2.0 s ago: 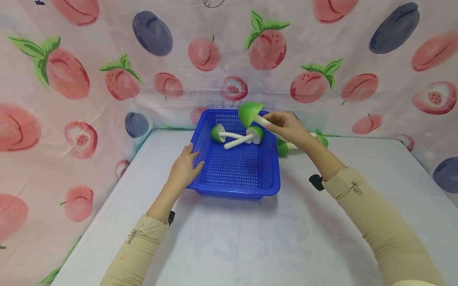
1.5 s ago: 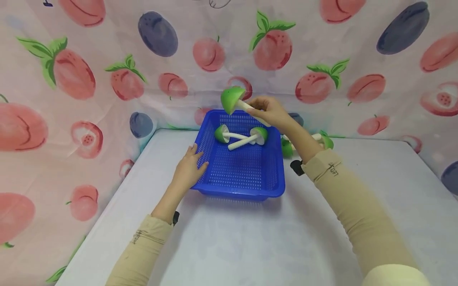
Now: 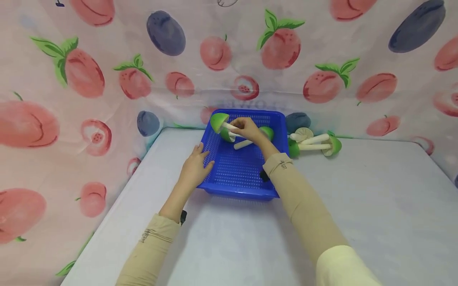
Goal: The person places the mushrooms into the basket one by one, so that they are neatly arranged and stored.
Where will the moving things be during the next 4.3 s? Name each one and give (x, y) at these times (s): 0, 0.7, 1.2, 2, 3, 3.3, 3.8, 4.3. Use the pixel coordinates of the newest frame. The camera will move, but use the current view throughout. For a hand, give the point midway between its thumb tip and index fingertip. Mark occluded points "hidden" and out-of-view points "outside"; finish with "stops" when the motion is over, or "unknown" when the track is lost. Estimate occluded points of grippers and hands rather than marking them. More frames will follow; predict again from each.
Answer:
green-capped toy mushroom: (227, 126) (230, 134) (230, 136) (231, 145) stops
right hand: (231, 128) (235, 136) (232, 138) (232, 147) (235, 148) (236, 147) (235, 143) (233, 142)

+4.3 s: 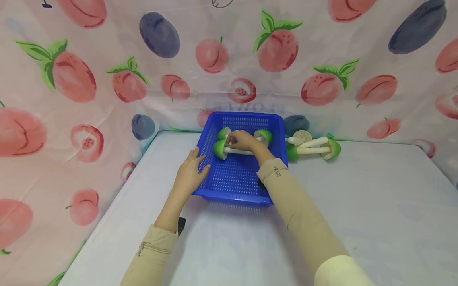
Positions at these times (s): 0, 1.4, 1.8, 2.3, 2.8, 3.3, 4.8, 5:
right hand: (230, 146) (233, 129) (265, 124) (288, 128) (294, 136) (297, 140) (300, 141) (300, 140)

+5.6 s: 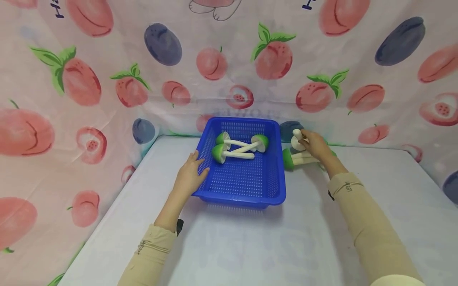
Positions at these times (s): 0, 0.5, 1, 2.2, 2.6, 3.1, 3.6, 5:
green-capped toy mushroom: (298, 140) (301, 128) (308, 125) (321, 138) (306, 132) (297, 125) (294, 123) (261, 139)
right hand: (299, 139) (306, 124) (312, 112) (331, 136) (308, 121) (292, 124) (297, 125) (266, 137)

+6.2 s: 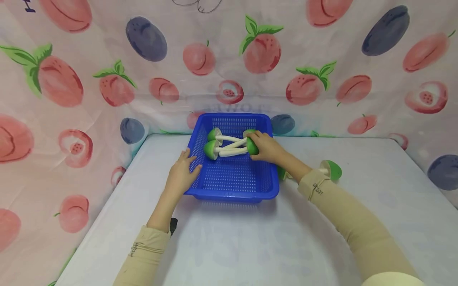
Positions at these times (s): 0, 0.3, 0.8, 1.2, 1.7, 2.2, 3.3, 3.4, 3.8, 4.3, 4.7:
right hand: (249, 146) (248, 149) (249, 153) (246, 150) (246, 151) (246, 148) (246, 138) (246, 138) (249, 137) (253, 137) (268, 138)

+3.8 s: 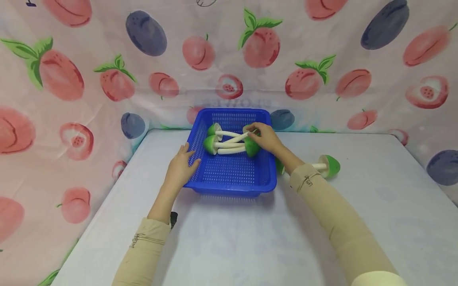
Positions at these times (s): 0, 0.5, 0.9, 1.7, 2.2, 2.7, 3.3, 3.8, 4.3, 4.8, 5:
green-capped toy mushroom: (285, 169) (285, 169) (285, 169) (285, 169) (285, 169) (289, 168) (292, 174) (291, 173) (293, 168) (292, 155) (290, 151)
right hand: (248, 132) (252, 131) (266, 132) (288, 150) (297, 164) (297, 169) (296, 168) (297, 167) (298, 161) (298, 149) (295, 146)

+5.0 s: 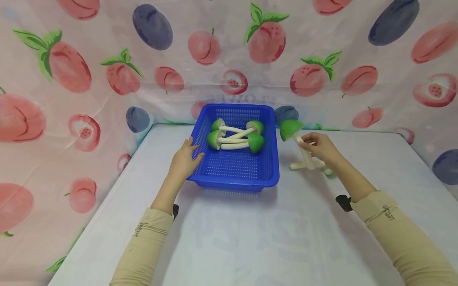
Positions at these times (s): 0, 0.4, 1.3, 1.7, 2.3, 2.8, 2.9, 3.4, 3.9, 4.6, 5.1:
green-capped toy mushroom: (297, 137) (291, 132) (272, 117) (252, 113) (230, 105) (219, 113) (218, 114) (214, 128) (214, 135) (215, 142) (219, 150)
right hand: (299, 142) (293, 137) (276, 122) (258, 119) (235, 111) (225, 117) (224, 119) (220, 131) (220, 137) (221, 144) (224, 148)

